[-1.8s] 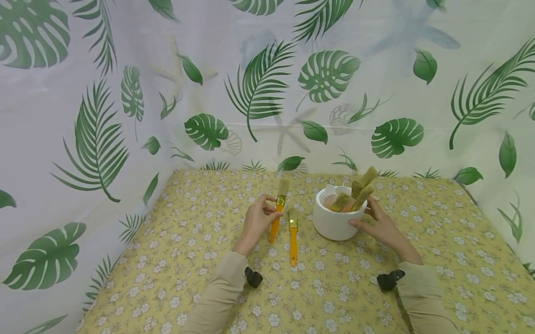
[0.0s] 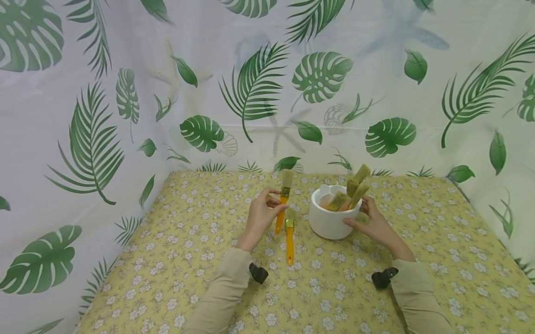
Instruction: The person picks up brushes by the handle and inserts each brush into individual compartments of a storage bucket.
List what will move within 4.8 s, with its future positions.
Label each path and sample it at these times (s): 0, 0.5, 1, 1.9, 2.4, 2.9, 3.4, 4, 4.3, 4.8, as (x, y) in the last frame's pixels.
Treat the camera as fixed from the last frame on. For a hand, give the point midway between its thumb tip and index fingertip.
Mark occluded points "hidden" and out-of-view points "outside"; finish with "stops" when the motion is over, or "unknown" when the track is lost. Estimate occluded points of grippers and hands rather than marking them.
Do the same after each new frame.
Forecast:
orange-handled paintbrush: (283, 200) (288, 197) (291, 190) (297, 183) (301, 180) (303, 177) (307, 175) (312, 173) (314, 173) (317, 172)
left hand: (292, 197) (296, 194) (299, 188) (304, 181) (307, 178) (309, 176) (313, 174) (316, 172) (318, 172) (321, 172)

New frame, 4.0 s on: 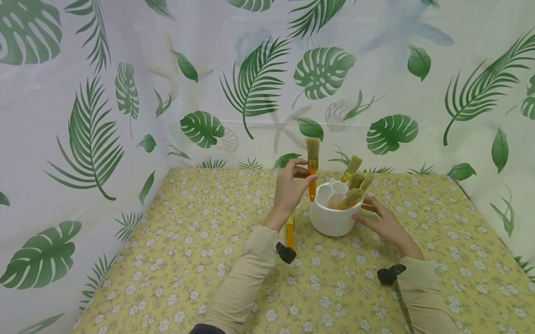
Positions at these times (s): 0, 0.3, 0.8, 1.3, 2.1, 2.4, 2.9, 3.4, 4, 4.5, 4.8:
orange-handled paintbrush: (313, 171) (315, 170) (318, 170) (321, 172) (325, 178) (326, 179) (326, 189) stops
left hand: (317, 169) (319, 169) (322, 169) (325, 172) (329, 176) (329, 177) (330, 178) (325, 181) (319, 185) (314, 188) (313, 191)

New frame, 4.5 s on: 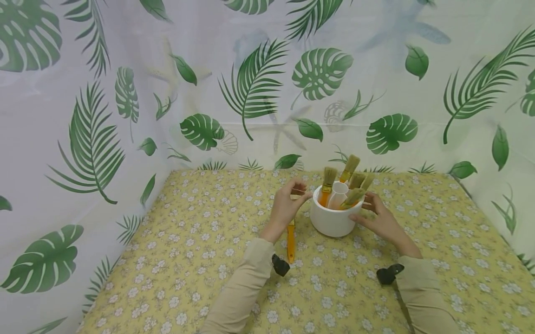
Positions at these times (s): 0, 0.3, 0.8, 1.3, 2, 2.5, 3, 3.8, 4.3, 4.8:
left hand: (314, 189) (313, 191) (307, 195) (305, 198) (302, 201) (301, 205) (300, 206) (300, 210) (299, 215) (298, 217)

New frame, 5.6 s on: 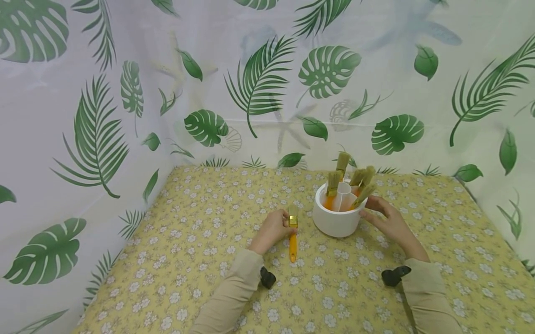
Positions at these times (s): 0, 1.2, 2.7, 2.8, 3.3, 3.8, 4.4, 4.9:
orange-handled paintbrush: (293, 234) (293, 234) (293, 233) (293, 233) (291, 231) (291, 228) (291, 223) (292, 219)
left hand: (300, 220) (301, 224) (301, 220) (301, 220) (300, 216) (300, 212) (300, 209) (300, 207)

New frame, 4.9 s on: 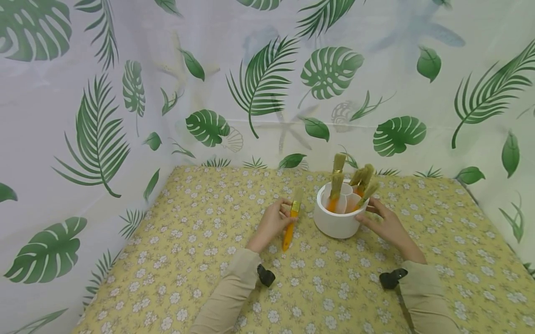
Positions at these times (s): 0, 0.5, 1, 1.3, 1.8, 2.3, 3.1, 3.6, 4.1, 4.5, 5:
orange-handled paintbrush: (293, 220) (293, 216) (293, 214) (294, 211) (294, 206) (298, 202) (302, 194) (304, 191) (306, 189) (307, 187) (309, 183)
left hand: (301, 208) (301, 205) (302, 204) (302, 201) (302, 196) (305, 193) (308, 187) (310, 186) (312, 185) (313, 183) (314, 180)

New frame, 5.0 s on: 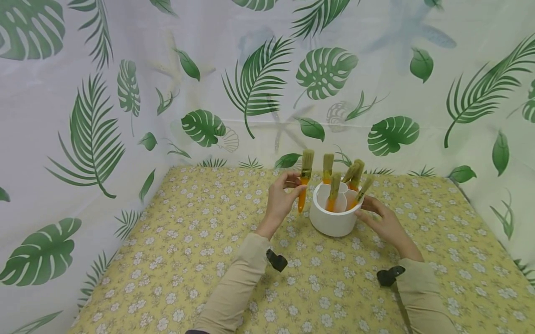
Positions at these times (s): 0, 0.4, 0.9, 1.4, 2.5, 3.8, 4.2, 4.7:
orange-handled paintbrush: (304, 183) (306, 179) (310, 176) (312, 174) (322, 174) (325, 179) (324, 190) (320, 190)
left hand: (310, 179) (310, 177) (313, 174) (316, 173) (324, 173) (327, 177) (327, 178) (319, 177)

